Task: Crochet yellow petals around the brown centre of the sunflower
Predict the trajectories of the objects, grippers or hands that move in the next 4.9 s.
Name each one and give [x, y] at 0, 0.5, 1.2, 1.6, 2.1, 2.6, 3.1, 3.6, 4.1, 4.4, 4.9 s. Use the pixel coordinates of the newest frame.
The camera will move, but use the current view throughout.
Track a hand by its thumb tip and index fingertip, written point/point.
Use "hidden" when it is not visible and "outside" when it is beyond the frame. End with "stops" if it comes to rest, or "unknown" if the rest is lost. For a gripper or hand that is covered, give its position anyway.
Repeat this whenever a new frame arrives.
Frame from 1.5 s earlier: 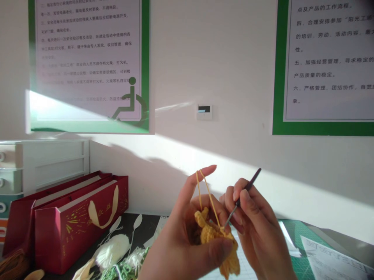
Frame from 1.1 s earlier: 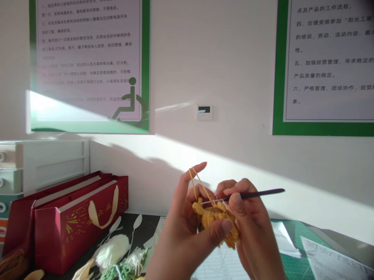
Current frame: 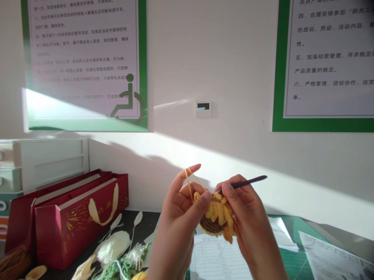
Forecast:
yellow crochet sunflower with brown centre: [216, 215] [212, 214] [206, 213] [203, 209] [204, 208] [208, 208] [217, 211] [218, 211] [229, 205] [238, 200] [223, 204]
dark-handled crochet hook: [237, 185] [234, 190] [228, 188] [223, 183] [222, 181] [226, 185] [243, 194] [250, 192] [251, 186] [271, 185] [269, 190]
yellow working yarn strand: [191, 178] [186, 180] [177, 177] [174, 174] [176, 173] [180, 172] [190, 173] [193, 173] [209, 194] [208, 192] [201, 172]
left hand: [211, 189]/[199, 167] [211, 188]/[195, 167] [202, 185]/[186, 163] [196, 181]/[181, 161] [194, 180]/[181, 161] [199, 180]/[186, 161] [215, 186]/[196, 161] [206, 184]/[199, 164] [223, 201]/[215, 178] [223, 196]/[219, 180] [225, 204]/[197, 157]
right hand: [223, 183]/[225, 192] [211, 191]/[213, 197] [216, 189]/[215, 186] [224, 188]/[212, 181] [222, 185]/[207, 185] [216, 187]/[209, 188] [220, 189]/[219, 196] [226, 191]/[225, 193] [227, 184]/[229, 186] [244, 180]/[246, 182] [237, 183]/[240, 186]

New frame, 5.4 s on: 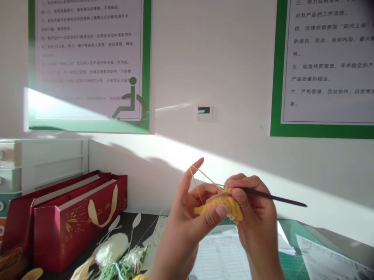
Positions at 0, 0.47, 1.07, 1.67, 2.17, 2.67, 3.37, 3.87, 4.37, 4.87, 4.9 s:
yellow crochet sunflower with brown centre: [222, 207] [224, 203] [220, 209] [229, 229] [228, 230] [220, 215] [223, 221] [223, 233] [219, 222] [220, 236] [219, 236]
dark-handled crochet hook: [261, 194] [260, 190] [263, 208] [274, 210] [260, 192] [265, 236] [260, 200] [273, 195] [252, 201] [270, 193] [269, 191]
yellow working yarn strand: [202, 173] [206, 174] [192, 174] [206, 183] [205, 178] [201, 178] [202, 179] [206, 179] [205, 182] [210, 184] [210, 184]
left hand: [226, 202]/[200, 161] [234, 201]/[203, 163] [227, 199]/[181, 156] [225, 210]/[203, 166] [226, 218]/[202, 162] [227, 206]/[205, 169] [231, 213]/[197, 161] [223, 215]/[209, 169] [227, 212]/[203, 166] [219, 219]/[216, 175] [218, 220]/[216, 176]
right hand: [234, 187]/[234, 189] [239, 184]/[238, 188] [239, 192]/[233, 195] [241, 206]/[239, 206] [261, 186]/[252, 195] [235, 209]/[234, 208] [242, 196]/[241, 202] [259, 195]/[252, 198] [234, 197]/[237, 202] [259, 190]/[251, 196] [260, 189]/[252, 196]

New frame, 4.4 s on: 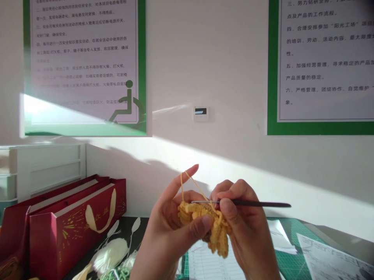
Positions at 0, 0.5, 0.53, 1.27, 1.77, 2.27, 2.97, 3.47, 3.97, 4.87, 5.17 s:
yellow crochet sunflower with brown centre: [209, 226] [210, 239] [209, 239] [216, 239] [210, 227] [223, 244] [215, 234] [211, 250] [214, 244] [208, 251] [195, 251]
dark-handled crochet hook: [242, 203] [260, 194] [258, 192] [262, 211] [241, 192] [269, 232] [253, 208] [262, 202] [236, 196] [260, 210] [247, 196]
yellow working yarn strand: [196, 185] [201, 186] [201, 186] [207, 186] [198, 186] [213, 192] [203, 193] [209, 200] [203, 202] [211, 193] [211, 195]
left hand: [216, 215]/[195, 168] [208, 223]/[208, 178] [207, 223]/[208, 178] [215, 222]/[212, 180] [211, 216]/[206, 180] [222, 229]/[220, 185] [219, 222]/[211, 195] [211, 246]/[209, 216] [223, 233]/[208, 215] [209, 254]/[218, 184] [196, 244]/[217, 184]
right hand: [224, 199]/[227, 204] [249, 192]/[241, 198] [251, 190]/[242, 197] [231, 201]/[229, 204] [233, 183]/[234, 202] [233, 211]/[235, 211] [225, 199]/[227, 204] [246, 203]/[241, 205] [228, 192]/[229, 207] [245, 212]/[238, 211] [250, 185]/[246, 204]

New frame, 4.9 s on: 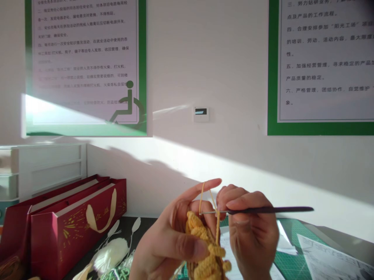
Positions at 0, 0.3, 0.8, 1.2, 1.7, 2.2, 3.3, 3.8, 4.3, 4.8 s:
yellow crochet sunflower with brown centre: [206, 250] [193, 250] [214, 242] [197, 250] [208, 239] [200, 250] [203, 231] [201, 229] [201, 235] [204, 235]
dark-handled crochet hook: [257, 210] [245, 196] [245, 238] [257, 194] [252, 209] [268, 204] [241, 199] [242, 198] [249, 190] [275, 204]
yellow working yarn strand: [209, 193] [210, 195] [212, 184] [212, 196] [201, 186] [210, 195] [187, 191] [184, 192] [188, 195] [193, 196]
left hand: [207, 253]/[216, 184] [194, 243]/[216, 185] [220, 227]/[209, 175] [197, 241]/[216, 186] [217, 226]/[208, 176] [200, 246]/[218, 189] [210, 202]/[200, 185] [208, 201]/[197, 189] [215, 207]/[203, 196] [220, 210]/[209, 197]
right hand: [242, 212]/[235, 211] [249, 185]/[244, 204] [223, 206]/[221, 209] [255, 190]/[246, 200] [223, 198]/[227, 204] [251, 199]/[246, 203] [222, 197]/[222, 199] [224, 196]/[224, 195] [239, 194]/[233, 195] [243, 206]/[240, 206]

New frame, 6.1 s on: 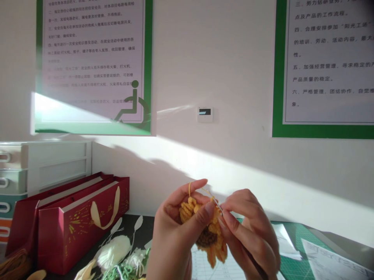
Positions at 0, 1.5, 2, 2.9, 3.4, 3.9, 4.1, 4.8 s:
yellow crochet sunflower with brown centre: [209, 231] [215, 246] [211, 245] [210, 241] [211, 240] [222, 242] [231, 246] [254, 234]
dark-handled crochet hook: [248, 250] [268, 248] [239, 195] [257, 192] [280, 203] [300, 236] [303, 217] [281, 188]
yellow working yarn strand: [190, 189] [214, 199] [208, 204] [207, 201] [208, 202] [212, 199] [216, 203] [212, 196]
left hand: [220, 201]/[206, 183] [222, 228]/[210, 210] [220, 221]/[198, 216] [224, 214]/[205, 215] [227, 218]/[207, 216] [229, 218]/[213, 212] [202, 187]/[207, 186] [179, 177]/[182, 234]
right hand: [224, 215]/[223, 218] [238, 218]/[237, 220] [238, 188]/[232, 205] [251, 196]/[242, 198] [256, 205]/[247, 206] [248, 220]/[246, 215] [262, 205]/[261, 206] [280, 185]/[273, 188]

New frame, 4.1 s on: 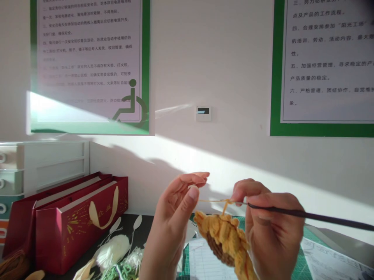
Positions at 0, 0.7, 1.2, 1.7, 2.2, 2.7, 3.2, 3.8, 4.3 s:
yellow crochet sunflower with brown centre: [225, 243] [249, 230] [242, 236] [237, 240] [228, 239] [229, 245] [221, 242] [224, 243] [220, 236]
dark-handled crochet hook: [295, 213] [275, 186] [273, 186] [270, 192] [280, 233] [283, 217] [256, 236] [263, 190] [237, 193]
yellow working yarn strand: [212, 201] [207, 194] [208, 191] [196, 183] [195, 185] [188, 187] [190, 184] [194, 186] [190, 184]
left hand: [198, 185]/[203, 184] [174, 176]/[177, 232] [185, 183]/[196, 213] [229, 200]/[192, 161] [226, 198]/[187, 166] [224, 198]/[177, 162] [219, 194]/[183, 166] [219, 197]/[186, 162] [213, 192]/[188, 165]
right hand: [256, 202]/[255, 203] [274, 182]/[268, 186] [265, 185]/[258, 187] [251, 190]/[248, 192] [237, 208]/[235, 202] [240, 205]/[237, 201] [222, 209]/[226, 214] [248, 188]/[243, 194] [226, 188]/[229, 202]

